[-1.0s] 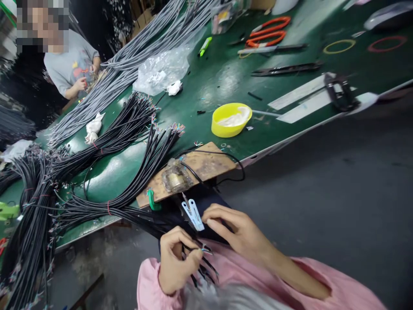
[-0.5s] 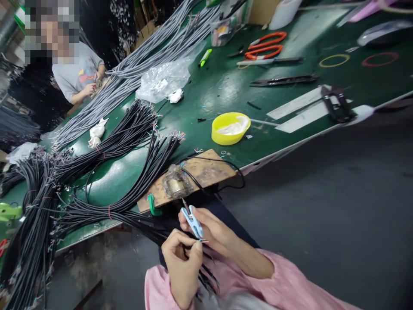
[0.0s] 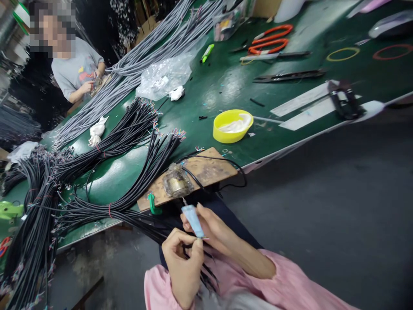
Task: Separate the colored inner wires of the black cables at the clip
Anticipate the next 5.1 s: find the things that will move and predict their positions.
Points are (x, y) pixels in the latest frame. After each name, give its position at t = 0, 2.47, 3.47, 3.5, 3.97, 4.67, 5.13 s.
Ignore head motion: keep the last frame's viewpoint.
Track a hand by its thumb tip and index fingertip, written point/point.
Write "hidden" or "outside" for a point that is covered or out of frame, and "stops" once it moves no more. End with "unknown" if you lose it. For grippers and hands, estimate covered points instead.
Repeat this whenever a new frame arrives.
left hand: (196, 238)/(199, 251) (177, 259)/(182, 259) (195, 257)/(192, 248) (195, 258)/(193, 248) (199, 261)/(202, 246) (200, 269)/(208, 278) (201, 270)/(206, 274)
right hand: (195, 203)/(186, 222) (175, 262)/(190, 273) (194, 247)/(191, 255) (193, 247)/(190, 255) (195, 247)/(193, 259) (204, 253)/(199, 263) (207, 257)/(200, 262)

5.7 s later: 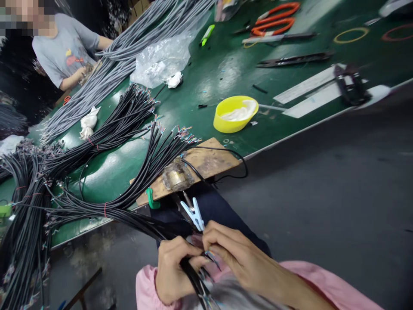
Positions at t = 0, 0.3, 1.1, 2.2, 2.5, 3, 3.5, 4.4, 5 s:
left hand: (211, 259)/(202, 259) (206, 251)/(197, 257) (205, 241)/(200, 247) (191, 243)/(194, 247) (193, 237)/(194, 253) (192, 235)/(196, 246) (190, 233)/(193, 246) (206, 241)/(192, 254) (198, 251)/(199, 256)
right hand: (209, 239)/(209, 255) (200, 205)/(191, 217) (202, 199)/(187, 212) (195, 237)/(195, 244) (196, 235)/(199, 244) (202, 228)/(200, 237) (201, 227)/(199, 232) (201, 237)/(199, 245) (197, 238)/(195, 247)

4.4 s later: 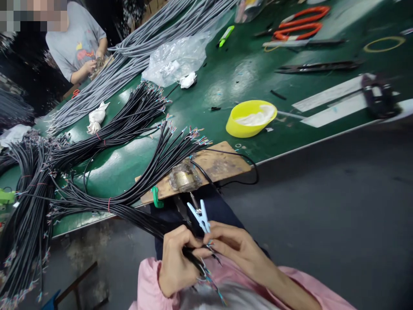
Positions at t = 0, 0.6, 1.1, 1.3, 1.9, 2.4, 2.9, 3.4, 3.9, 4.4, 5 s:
left hand: (211, 242)/(195, 254) (203, 252)/(202, 256) (206, 260)/(206, 264) (208, 250)/(204, 244) (211, 243)/(200, 255) (212, 235)/(201, 249) (198, 262)/(201, 249) (203, 249)/(201, 255) (204, 246)/(195, 257) (211, 258)/(210, 245) (203, 255)/(207, 248)
right hand: (206, 238)/(203, 246) (203, 239)/(199, 248) (208, 244)/(203, 253) (215, 243)/(205, 250) (201, 204)/(189, 217) (203, 202)/(192, 218) (209, 226)/(213, 238) (206, 246)/(197, 242) (207, 238)/(208, 247) (206, 246)/(200, 248) (210, 243)/(204, 252)

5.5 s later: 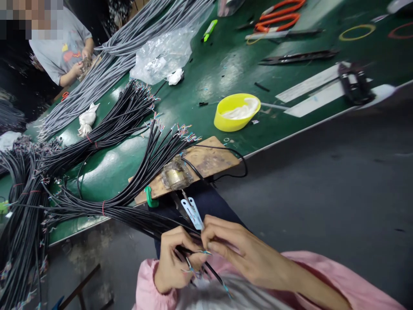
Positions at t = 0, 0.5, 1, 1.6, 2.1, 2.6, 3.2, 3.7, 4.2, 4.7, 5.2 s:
left hand: (211, 257)/(201, 257) (198, 235)/(192, 245) (203, 232)/(195, 243) (182, 239)/(179, 236) (192, 239)/(182, 245) (191, 240)/(182, 247) (196, 237)/(185, 231) (192, 236)/(185, 235) (192, 235)/(183, 236) (188, 238)/(195, 227) (192, 248)/(200, 255)
right hand: (207, 234)/(211, 250) (185, 200)/(185, 214) (194, 204)/(190, 220) (177, 252)/(187, 256) (186, 229)/(184, 230) (190, 227)/(190, 236) (190, 224)/(191, 233) (192, 225)/(191, 236) (190, 227)/(191, 236) (189, 231)/(190, 237) (194, 235)/(190, 240)

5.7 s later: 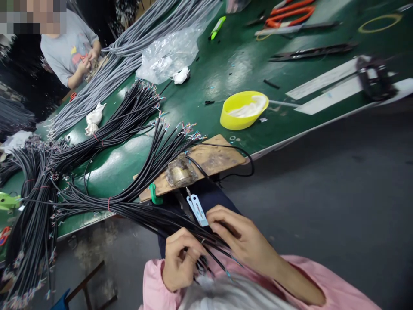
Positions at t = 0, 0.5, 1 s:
left hand: (198, 246)/(207, 256) (209, 245)/(202, 252) (205, 232)/(196, 242)
right hand: (208, 223)/(207, 233) (204, 235)/(209, 245) (192, 195)/(191, 211)

